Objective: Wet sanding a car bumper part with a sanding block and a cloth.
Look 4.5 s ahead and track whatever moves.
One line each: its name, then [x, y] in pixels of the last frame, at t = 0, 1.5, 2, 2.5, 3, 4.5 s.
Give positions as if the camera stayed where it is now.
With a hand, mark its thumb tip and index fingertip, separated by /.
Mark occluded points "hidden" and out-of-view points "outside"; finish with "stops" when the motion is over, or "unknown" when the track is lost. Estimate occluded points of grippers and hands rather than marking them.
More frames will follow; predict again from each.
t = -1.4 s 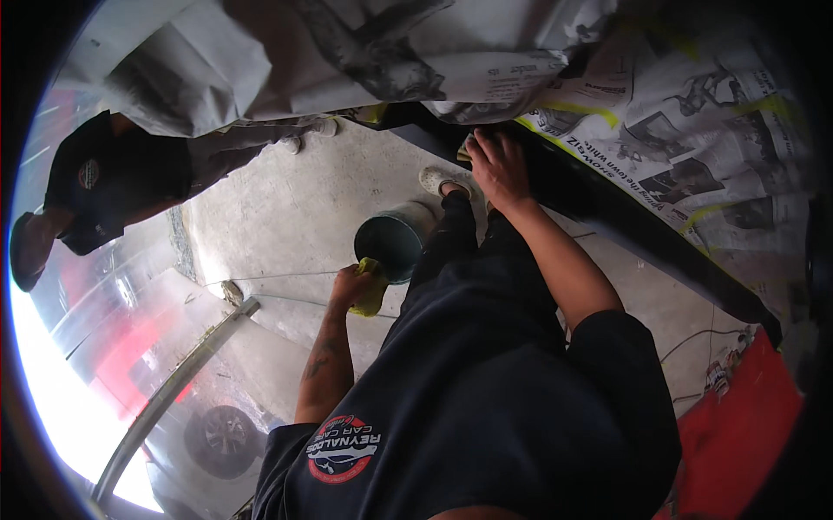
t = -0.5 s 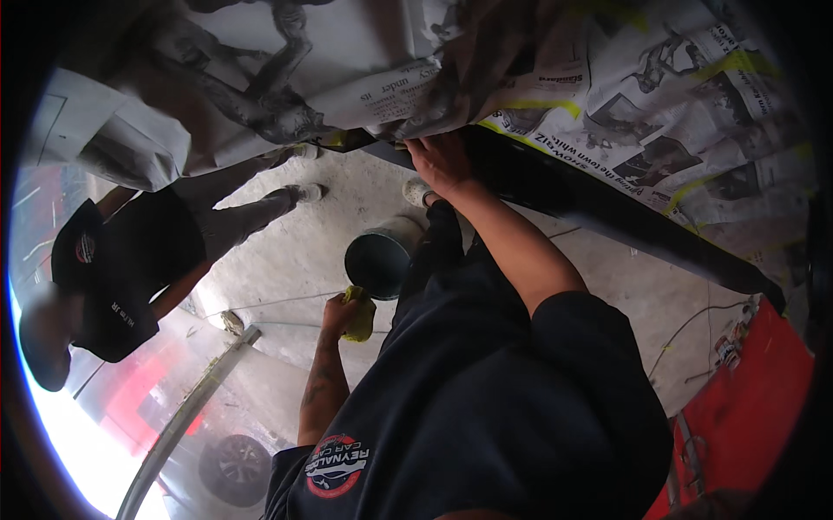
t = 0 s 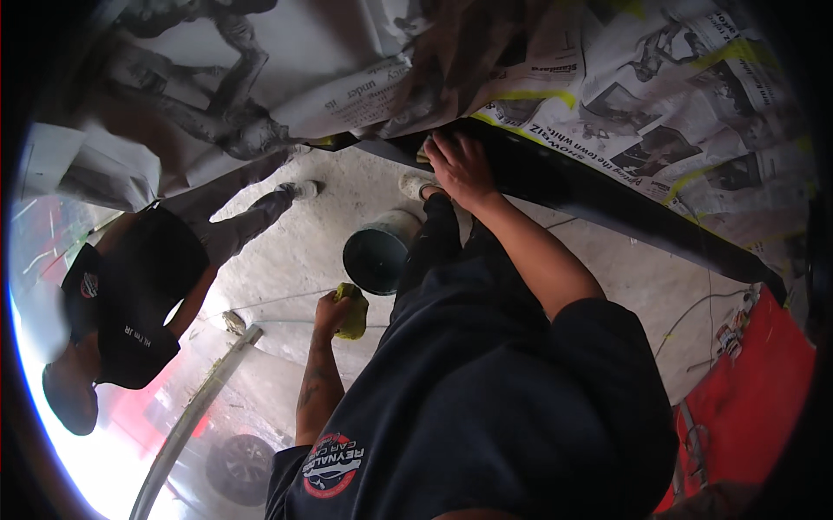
yellow cloth: [350, 312] [376, 230] [357, 316] [357, 305] [364, 306] [370, 251]
dark sanding block: [426, 151] [407, 141] [430, 146] [413, 142] [411, 139] [455, 162]
left hand: [346, 295]/[344, 292] [385, 234]/[377, 229] [354, 299]/[347, 297] [351, 290]/[345, 289] [359, 291]/[353, 289] [368, 237]/[358, 228]
right hand: [435, 155]/[426, 136] [428, 151]/[422, 136] [440, 159]/[430, 138] [430, 149]/[422, 131] [425, 146]/[420, 129] [463, 171]/[461, 153]

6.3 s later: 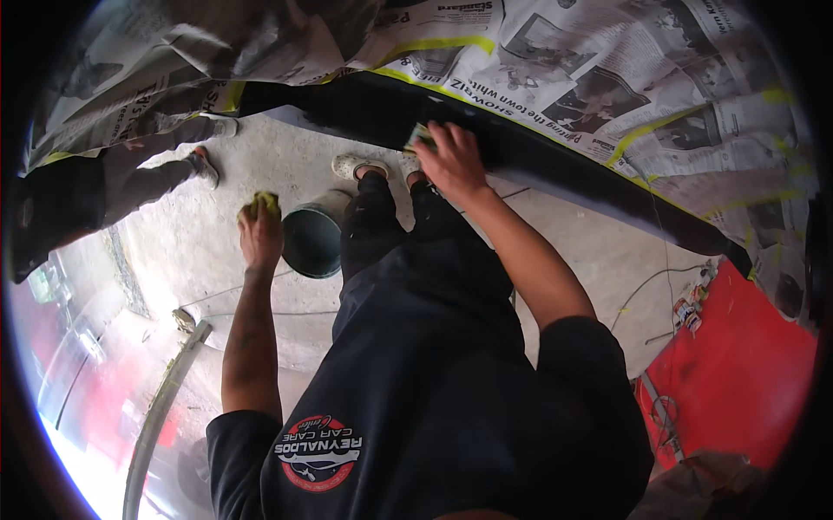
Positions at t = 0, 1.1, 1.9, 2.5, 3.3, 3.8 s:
yellow cloth: [264, 204] [302, 288] [302, 285] [302, 284] [345, 108] [426, 134]
dark sanding block: [420, 139] [457, 161] [452, 148] [403, 140] [521, 210] [530, 236]
left hand: [278, 210]/[269, 193] [295, 280]/[288, 272] [294, 276]/[287, 269] [291, 274]/[288, 270] [355, 127]/[335, 99] [434, 154]/[442, 121]
right hand: [433, 155]/[427, 140] [459, 170]/[449, 158] [449, 158]/[443, 145] [418, 157]/[410, 144] [513, 214]/[519, 196] [524, 227]/[531, 213]

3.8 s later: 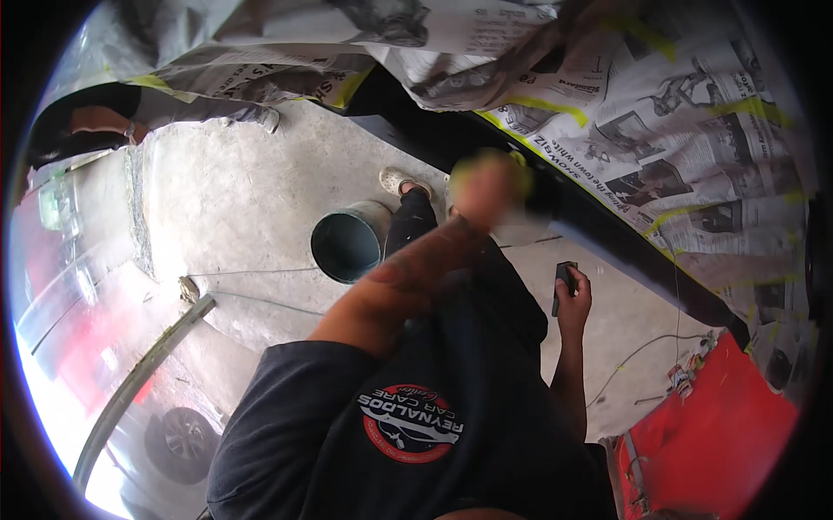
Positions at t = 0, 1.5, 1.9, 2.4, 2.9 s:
yellow cloth: [495, 174] [368, 247] [358, 244] [337, 223] [347, 236]
dark sanding block: [564, 286] [392, 192] [371, 196] [344, 211] [379, 208]
left hand: [497, 194]/[512, 166] [376, 239]/[363, 239] [354, 236]/[350, 230] [332, 218]/[333, 210] [343, 230]/[345, 226]
right hand: [560, 278]/[569, 265] [394, 193]/[386, 181] [365, 195]/[361, 186] [343, 214]/[343, 204] [372, 206]/[371, 197]

